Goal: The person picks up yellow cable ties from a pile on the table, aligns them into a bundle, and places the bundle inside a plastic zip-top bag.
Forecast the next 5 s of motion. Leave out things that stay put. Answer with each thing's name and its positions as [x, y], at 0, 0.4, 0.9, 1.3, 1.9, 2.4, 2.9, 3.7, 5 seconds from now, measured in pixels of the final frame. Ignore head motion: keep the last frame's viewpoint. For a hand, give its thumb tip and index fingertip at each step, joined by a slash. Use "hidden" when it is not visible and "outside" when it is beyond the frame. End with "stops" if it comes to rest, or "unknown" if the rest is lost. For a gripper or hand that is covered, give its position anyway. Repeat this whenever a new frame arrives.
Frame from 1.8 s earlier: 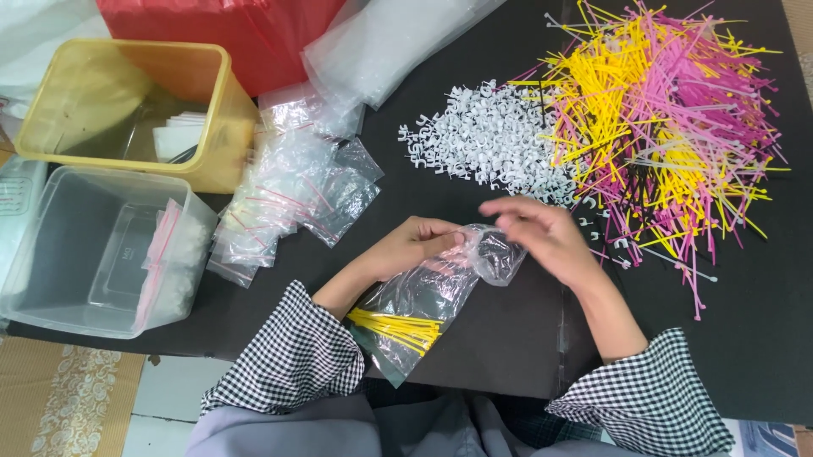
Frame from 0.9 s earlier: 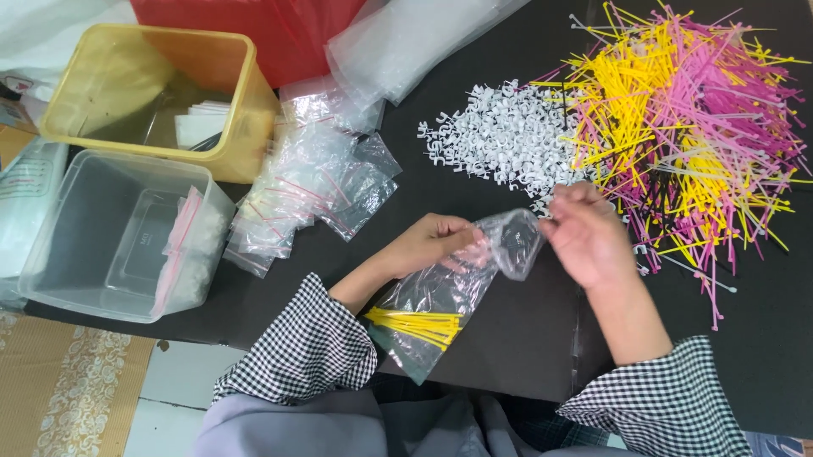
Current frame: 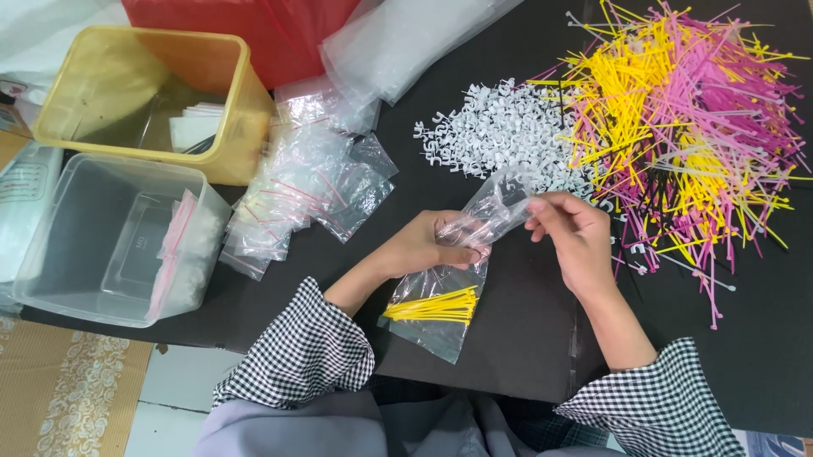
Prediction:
left hand: [479, 261]/[487, 237] [471, 265]/[479, 241] [473, 267]/[480, 245] [479, 268]/[484, 248] [476, 267]/[481, 250] [475, 278]/[484, 258] [472, 276]/[480, 257] [477, 266]/[481, 247] [476, 302]/[485, 272]
right hand: [534, 200]/[526, 208] [540, 205]/[558, 200] [567, 196]/[565, 203] [503, 227]/[514, 220] [556, 201]/[546, 187] [542, 204]/[541, 191] [547, 208]/[540, 175] [561, 202]/[553, 195] [542, 211]/[525, 214]

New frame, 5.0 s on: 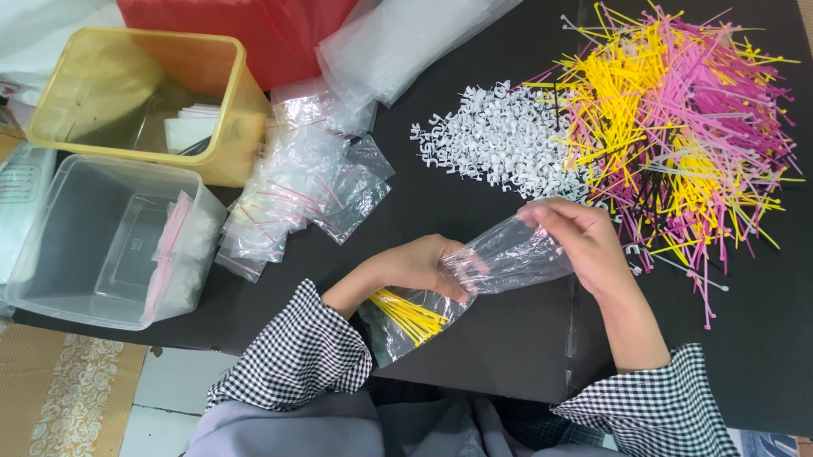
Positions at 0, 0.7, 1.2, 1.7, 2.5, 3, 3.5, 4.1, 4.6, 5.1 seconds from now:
clear plastic bag with yellow cable ties: [460, 277] [461, 258] [468, 221] [486, 216] [475, 254] [484, 264] [493, 276] [494, 283] stops
left hand: [474, 302]/[482, 272] [473, 283]/[478, 255] [468, 198]/[493, 212] [464, 213]/[473, 203] [447, 198]/[459, 194] [452, 198]/[463, 184] [461, 213]/[473, 199] [451, 215]/[448, 200] [448, 212]/[442, 194] [449, 213]/[443, 204]
right hand: [539, 210]/[521, 214] [583, 183]/[580, 177] [489, 237]/[483, 235] [512, 231]/[510, 213] [501, 237]/[499, 222] [526, 206]/[519, 199] [527, 206]/[526, 199] [527, 212]/[517, 207] [519, 218]/[514, 217] [525, 215]/[521, 216]

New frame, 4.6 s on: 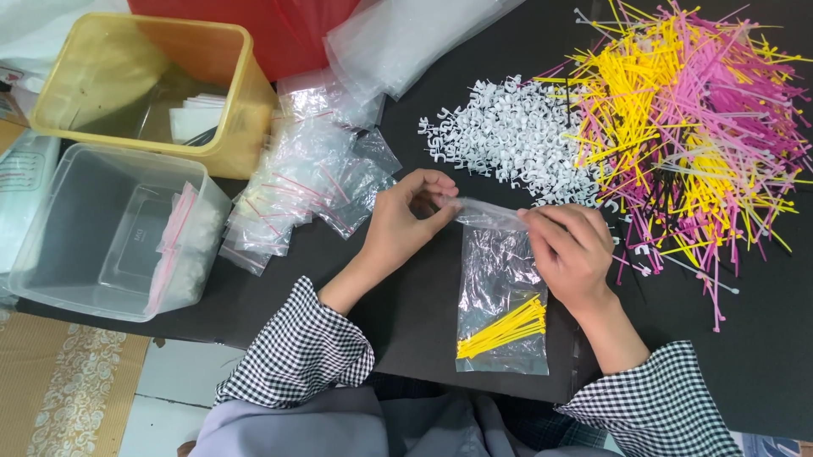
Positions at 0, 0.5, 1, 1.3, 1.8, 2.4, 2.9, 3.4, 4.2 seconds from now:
clear plastic bag with yellow cable ties: [500, 282] [504, 280] [500, 277] [492, 273] [489, 277] [495, 257] [495, 248] [487, 261] [492, 240]
left hand: [457, 207]/[452, 188] [458, 207]/[452, 198] [450, 200]/[445, 195] [454, 206]/[460, 166] [457, 194]/[457, 182] [466, 202]/[470, 184] [470, 213]/[472, 189] [448, 183]/[466, 172] [485, 259]/[487, 233]
right hand: [529, 214]/[524, 213] [535, 211]/[532, 212] [541, 206]/[534, 206] [536, 208]/[532, 204] [540, 205]/[530, 200] [532, 211]/[528, 198] [533, 215]/[534, 195] [538, 213]/[537, 225] [533, 211]/[526, 205]

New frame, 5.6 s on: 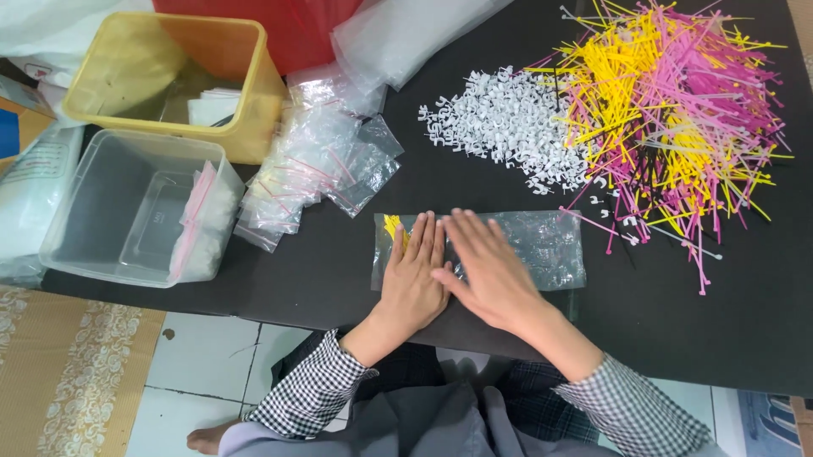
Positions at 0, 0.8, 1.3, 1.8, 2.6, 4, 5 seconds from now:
left hand: [449, 265]/[441, 225] [434, 267]/[434, 226] [452, 258]/[454, 216] [453, 261]/[447, 218] [449, 271]/[445, 227] [457, 239]/[440, 210] [455, 175]/[459, 171]
right hand: [431, 275]/[444, 223] [526, 275]/[546, 230] [474, 273]/[483, 227] [465, 272]/[481, 221] [545, 250]/[560, 222] [534, 189]/[533, 178] [514, 191]/[513, 183]

